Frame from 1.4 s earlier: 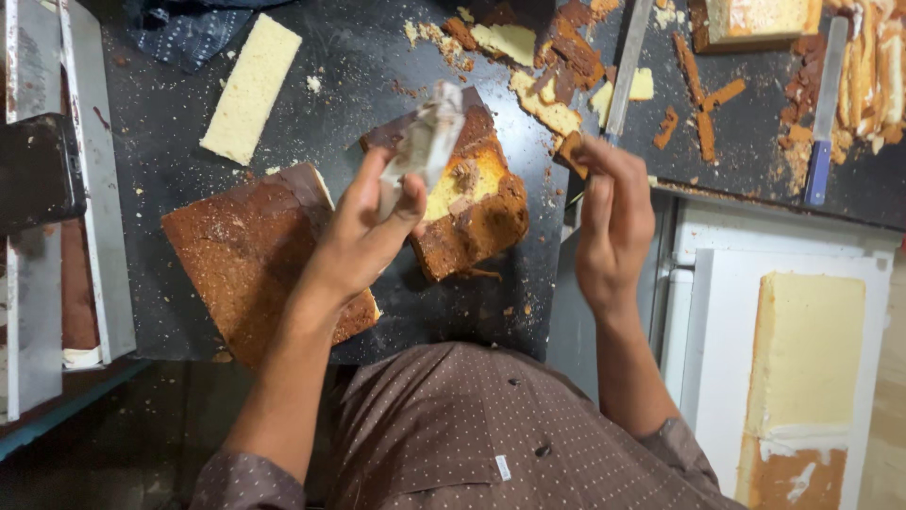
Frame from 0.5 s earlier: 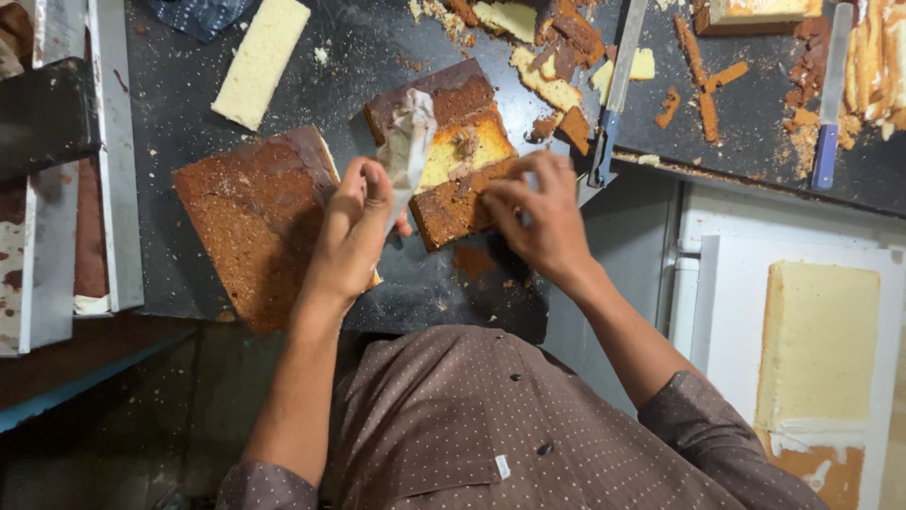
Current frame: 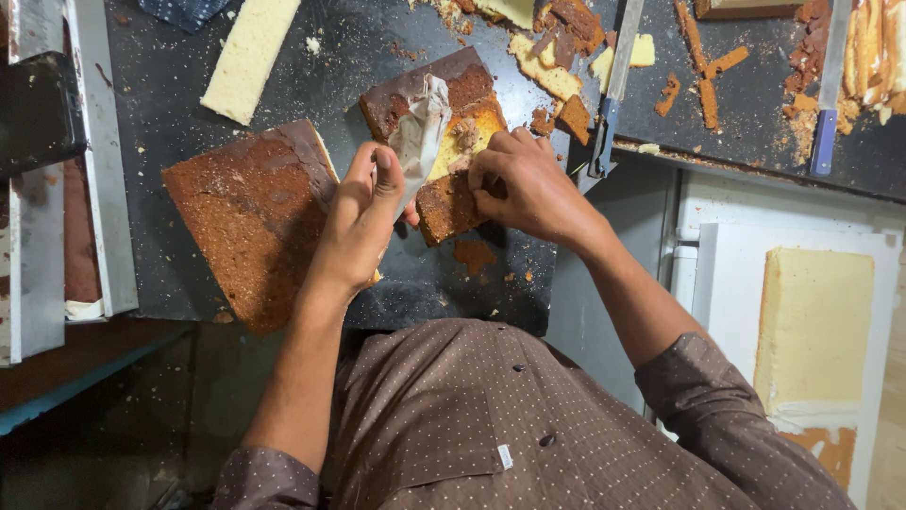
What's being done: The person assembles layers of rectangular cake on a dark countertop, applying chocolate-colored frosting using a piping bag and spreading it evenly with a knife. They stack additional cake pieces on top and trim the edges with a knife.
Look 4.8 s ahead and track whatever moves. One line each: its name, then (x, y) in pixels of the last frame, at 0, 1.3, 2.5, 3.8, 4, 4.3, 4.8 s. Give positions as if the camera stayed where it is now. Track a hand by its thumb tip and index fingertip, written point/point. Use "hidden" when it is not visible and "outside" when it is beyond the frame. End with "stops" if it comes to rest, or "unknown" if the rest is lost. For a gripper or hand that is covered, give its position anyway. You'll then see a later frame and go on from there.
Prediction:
white piping bag: (422, 135) (564, 219) outside (617, 131) (594, 127) (612, 45) (896, 24)
layered brown and yellow cake: (446, 142) (446, 142) (470, 140) (464, 139) (467, 128) (488, 149) (440, 82)
left hand: (386, 156)/(405, 181) (503, 183)/(477, 154) (444, 175)/(387, 83) (431, 197)/(399, 96) (460, 227)/(412, 101) (498, 235)/(430, 117) (447, 173)/(355, 143)
right hand: (480, 200)/(477, 185) (634, 157)/(571, 153) outside (631, 72)/(605, 138) (606, 69)/(592, 113) outside/(693, 18) outside

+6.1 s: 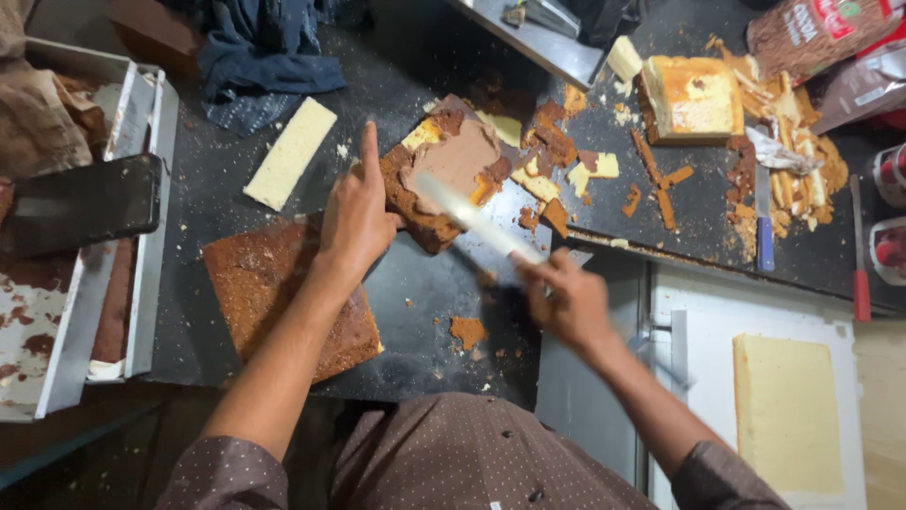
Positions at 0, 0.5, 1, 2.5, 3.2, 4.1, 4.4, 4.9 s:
layered brown and yellow cake: (447, 170) (459, 165) (463, 193) (462, 204) (462, 204) (468, 194) (468, 188) (486, 177)
long knife with dark blue handle: (524, 258) (496, 222) (525, 267) (546, 216) (544, 211) (571, 212) (511, 233) (494, 219)
left hand: (405, 223)/(364, 122) (439, 68)/(411, 41) (423, 118)/(405, 112) (401, 84)/(401, 112) (389, 107)/(386, 125) (391, 117)/(370, 129) (378, 115)/(356, 129) (373, 109)/(371, 121)
right hand: (527, 276)/(521, 260) (515, 248)/(511, 233) (524, 290)/(525, 270) (542, 256)/(543, 237) (544, 235)/(549, 219) (561, 254)/(565, 236) (504, 268)/(505, 250) (504, 250)/(506, 233)

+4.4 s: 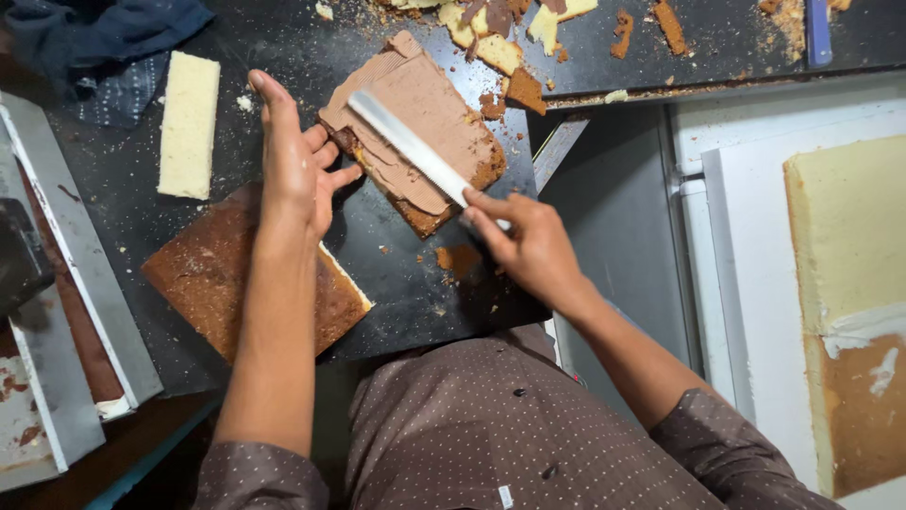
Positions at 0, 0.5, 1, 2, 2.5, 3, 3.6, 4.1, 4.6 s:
layered brown and yellow cake: (411, 132) (423, 115) (419, 128) stops
long knife with dark blue handle: (456, 187) (444, 170) (499, 192) (530, 219) (532, 191) (570, 319) (409, 237) (581, 221) (741, 80)
brown rectangular cake slab: (255, 280) (255, 280) (255, 280) (255, 280) (255, 280) (263, 267) (308, 281) (294, 286) hidden
left hand: (261, 84)/(268, 96) (249, 80)/(279, 80) (299, 113)/(314, 112) (323, 150)/(347, 154) (310, 169)/(310, 144) (266, 294)/(154, 290) (267, 295)/(206, 285) (318, 288)/(234, 258) unknown
right hand: (474, 216)/(471, 193) (468, 196)/(467, 174) (511, 227)/(513, 203) (538, 264)/(540, 238) (532, 222)/(532, 198) (521, 249)/(513, 215) (404, 246)/(401, 258) (582, 211)/(581, 179) (700, 130)/(742, 87)

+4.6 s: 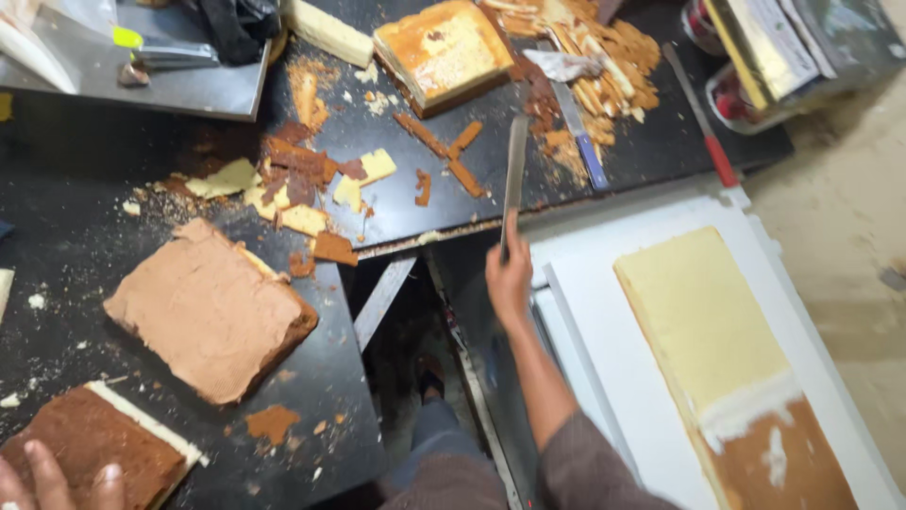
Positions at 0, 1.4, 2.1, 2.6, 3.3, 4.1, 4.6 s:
long knife with dark blue handle: (511, 205) (241, 431) (192, 470) (171, 468) (191, 491) (180, 506) outside
right hand: (497, 247)/(513, 211) (271, 498)/(274, 432) outside/(221, 456) outside/(203, 458) outside/(216, 479) outside/(208, 493) outside

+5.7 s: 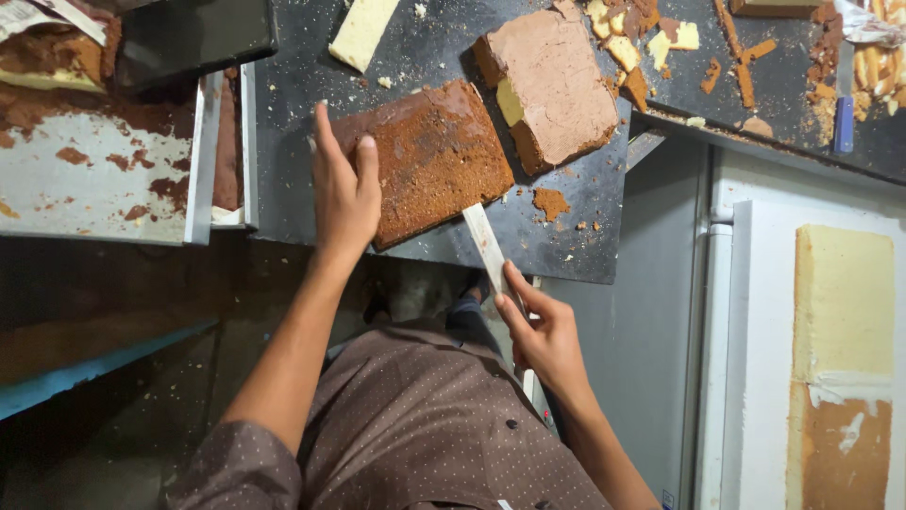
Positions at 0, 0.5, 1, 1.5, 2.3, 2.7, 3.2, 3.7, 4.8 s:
long knife with dark blue handle: (488, 248) (472, 237) (472, 254) (460, 240) (458, 255) (448, 258) (428, 247) (395, 269) (517, 173)
left hand: (366, 138)/(317, 97) (366, 148)/(311, 109) (370, 147)/(318, 112) (374, 150)/(320, 113) (384, 168)/(325, 133) (383, 168)/(324, 132) (386, 165)/(325, 130) (262, 199)/(268, 162) (402, 156)/(394, 136)
right hand: (494, 292)/(502, 256) (481, 290)/(488, 253) (476, 305)/(484, 268) (466, 298)/(475, 259) (455, 307)/(465, 267) (444, 309)/(455, 266) (430, 307)/(441, 263) (427, 331)/(426, 284) (547, 241)/(560, 206)

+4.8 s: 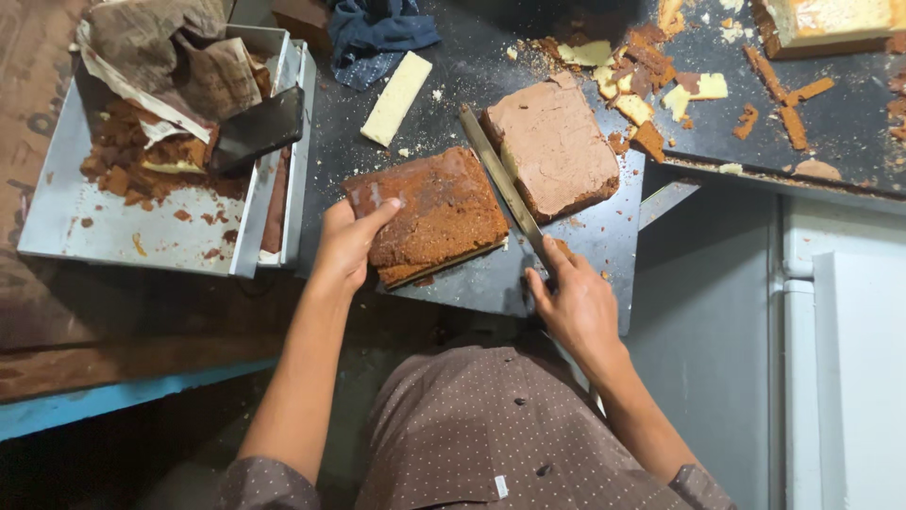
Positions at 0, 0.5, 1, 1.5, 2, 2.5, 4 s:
long knife with dark blue handle: (521, 213) (524, 232) stops
thin dark brown cake crust layer: (425, 208) (393, 210) (400, 209) (394, 177) (474, 140) (521, 126) (547, 123)
left hand: (394, 203)/(393, 188) (362, 205)/(364, 188) (362, 201)/(360, 180) (367, 201)/(369, 172) (440, 144)/(452, 113) (489, 118)/(511, 92) (547, 83)/(543, 49)
right hand: (531, 271)/(545, 238) (419, 189)/(431, 145) (422, 185)/(436, 155) (440, 177)/(455, 146) (525, 161)/(554, 128) (574, 155)/(604, 131) (591, 157)/(617, 151)

